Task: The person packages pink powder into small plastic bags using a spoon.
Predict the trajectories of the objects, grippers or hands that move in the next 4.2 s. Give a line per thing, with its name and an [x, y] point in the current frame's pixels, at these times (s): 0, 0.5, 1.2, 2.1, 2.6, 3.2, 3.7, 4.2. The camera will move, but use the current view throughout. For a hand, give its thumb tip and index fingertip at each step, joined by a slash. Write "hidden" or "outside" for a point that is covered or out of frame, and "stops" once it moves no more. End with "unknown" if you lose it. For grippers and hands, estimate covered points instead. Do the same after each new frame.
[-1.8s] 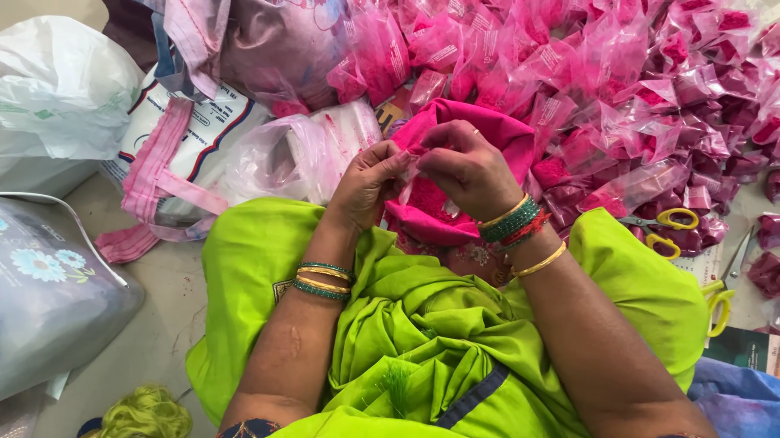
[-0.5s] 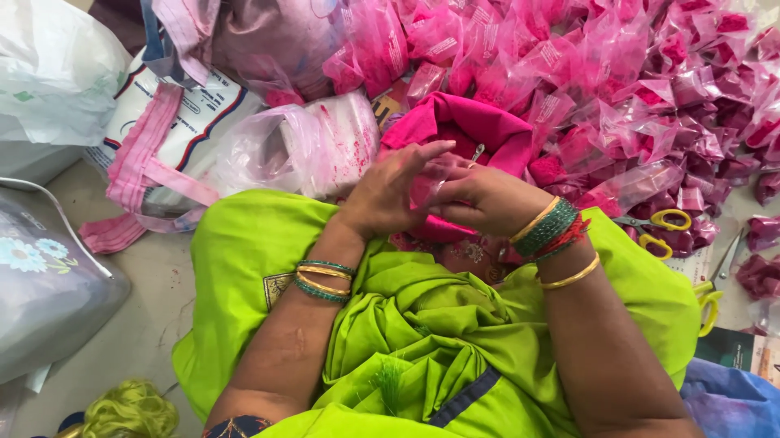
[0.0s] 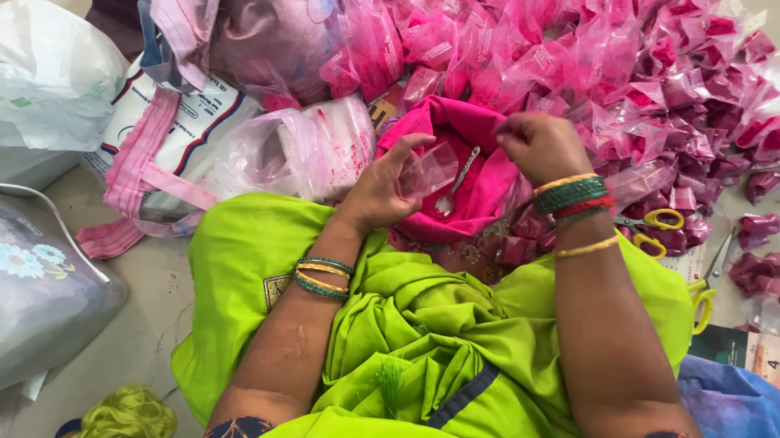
small clear plastic bag: [428, 170] [421, 167] [413, 164] [412, 158] [413, 158] [414, 162] [415, 161] [407, 156]
small metal spoon: [458, 181] [458, 181] [481, 169] [489, 149] [507, 128] [502, 120] [463, 174] [473, 156]
left hand: [419, 197]/[431, 140] [418, 198]/[421, 136] [414, 191]/[411, 130] [412, 186]/[409, 124] [410, 189]/[412, 130] [408, 188]/[413, 129] [410, 187]/[413, 128] [411, 183]/[402, 124]
right hand: [496, 137]/[494, 126] [483, 153]/[478, 137] [505, 139]/[511, 141] [527, 136]/[535, 133] [551, 116]/[558, 117] [530, 119]/[533, 118] [492, 152]/[498, 143] [490, 142]/[498, 138]

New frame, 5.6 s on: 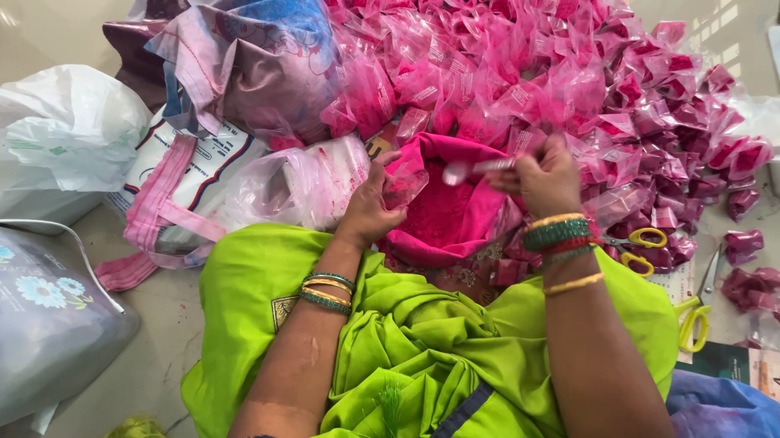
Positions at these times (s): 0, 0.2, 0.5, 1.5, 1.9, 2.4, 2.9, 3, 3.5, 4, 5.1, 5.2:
small metal spoon: [480, 168] [460, 211] [468, 205] [481, 160] [434, 180] [461, 216] [460, 194] [462, 192] [462, 195] [493, 168] [469, 196] [470, 192]
right hand: [516, 152]/[522, 150] [495, 185]/[497, 182] [486, 191]/[488, 188] [524, 156]/[531, 153] [457, 187]/[453, 182] [484, 189]/[488, 182] [474, 184]/[478, 177] [472, 183]/[475, 178] [484, 179]/[488, 175] [529, 157]/[534, 153] [481, 188]/[484, 179] [482, 185]/[484, 177]

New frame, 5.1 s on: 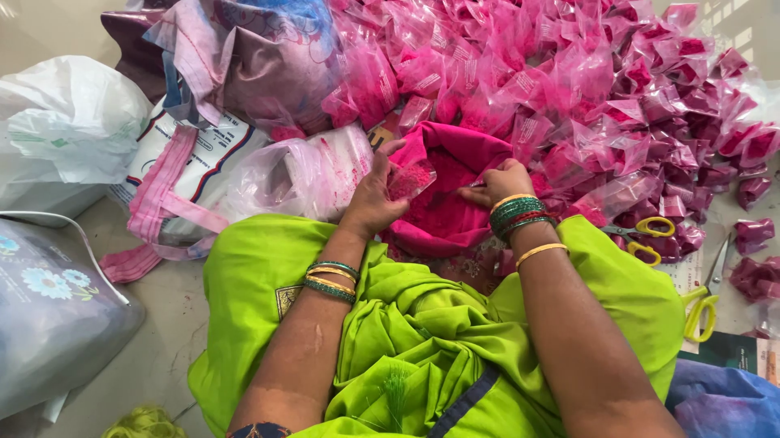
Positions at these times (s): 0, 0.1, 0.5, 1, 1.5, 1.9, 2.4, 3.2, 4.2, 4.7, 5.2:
small clear plastic bag: [411, 181] [412, 181] [407, 180] [407, 180] [409, 179] [398, 173] [420, 183] [418, 191] [414, 158] [377, 150] [398, 151]
small metal spoon: [472, 185] [473, 181] [470, 179] [476, 157] [479, 148] [438, 205] [438, 205] [438, 205] [438, 205] [443, 195] [438, 200]
left hand: [406, 200]/[402, 143] [407, 200]/[401, 143] [406, 198]/[396, 141] [407, 199]/[397, 142] [409, 198]/[395, 139] [412, 201]/[390, 130] [425, 217]/[428, 155] [426, 226]/[435, 187] [418, 195]/[409, 163] [375, 160]/[392, 136] [408, 176]/[392, 147]
right hand: [484, 177]/[488, 168] [486, 175]/[488, 166] [501, 168]/[503, 165] [525, 146]/[529, 144] [511, 152]/[506, 148] [483, 173]/[498, 160] [449, 184]/[443, 174] [457, 191]/[441, 186] [482, 163]/[478, 154] [488, 170]/[491, 164] [482, 176]/[483, 177]

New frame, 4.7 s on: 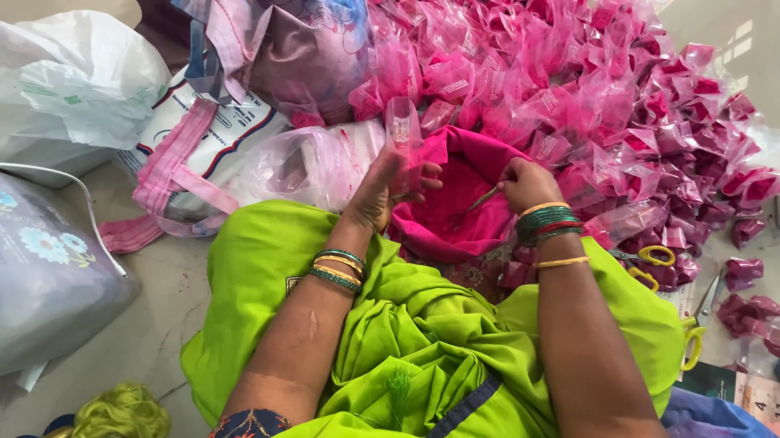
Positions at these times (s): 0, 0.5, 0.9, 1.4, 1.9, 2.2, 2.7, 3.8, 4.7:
small clear plastic bag: [403, 148] [421, 152] [422, 155] [424, 156] [425, 156] [427, 157] [426, 159] [451, 176] [476, 160]
small metal spoon: [480, 201] [466, 205] [456, 194] [485, 194] [529, 175] [545, 157] [482, 162] [475, 205] [475, 205]
left hand: [403, 158]/[418, 137] [427, 179]/[415, 147] [428, 178]/[416, 147] [425, 179]/[414, 146] [425, 175]/[413, 147] [431, 179]/[415, 149] [430, 185]/[418, 151] [430, 171]/[440, 155] [427, 174]/[427, 173]
right hand: [501, 182]/[505, 176] [494, 188]/[494, 188] [474, 186]/[482, 180] [519, 189]/[527, 182] [561, 170]/[569, 166] [582, 158]/[588, 156] [483, 167]/[485, 167] [472, 176]/[475, 173] [507, 171]/[505, 157]

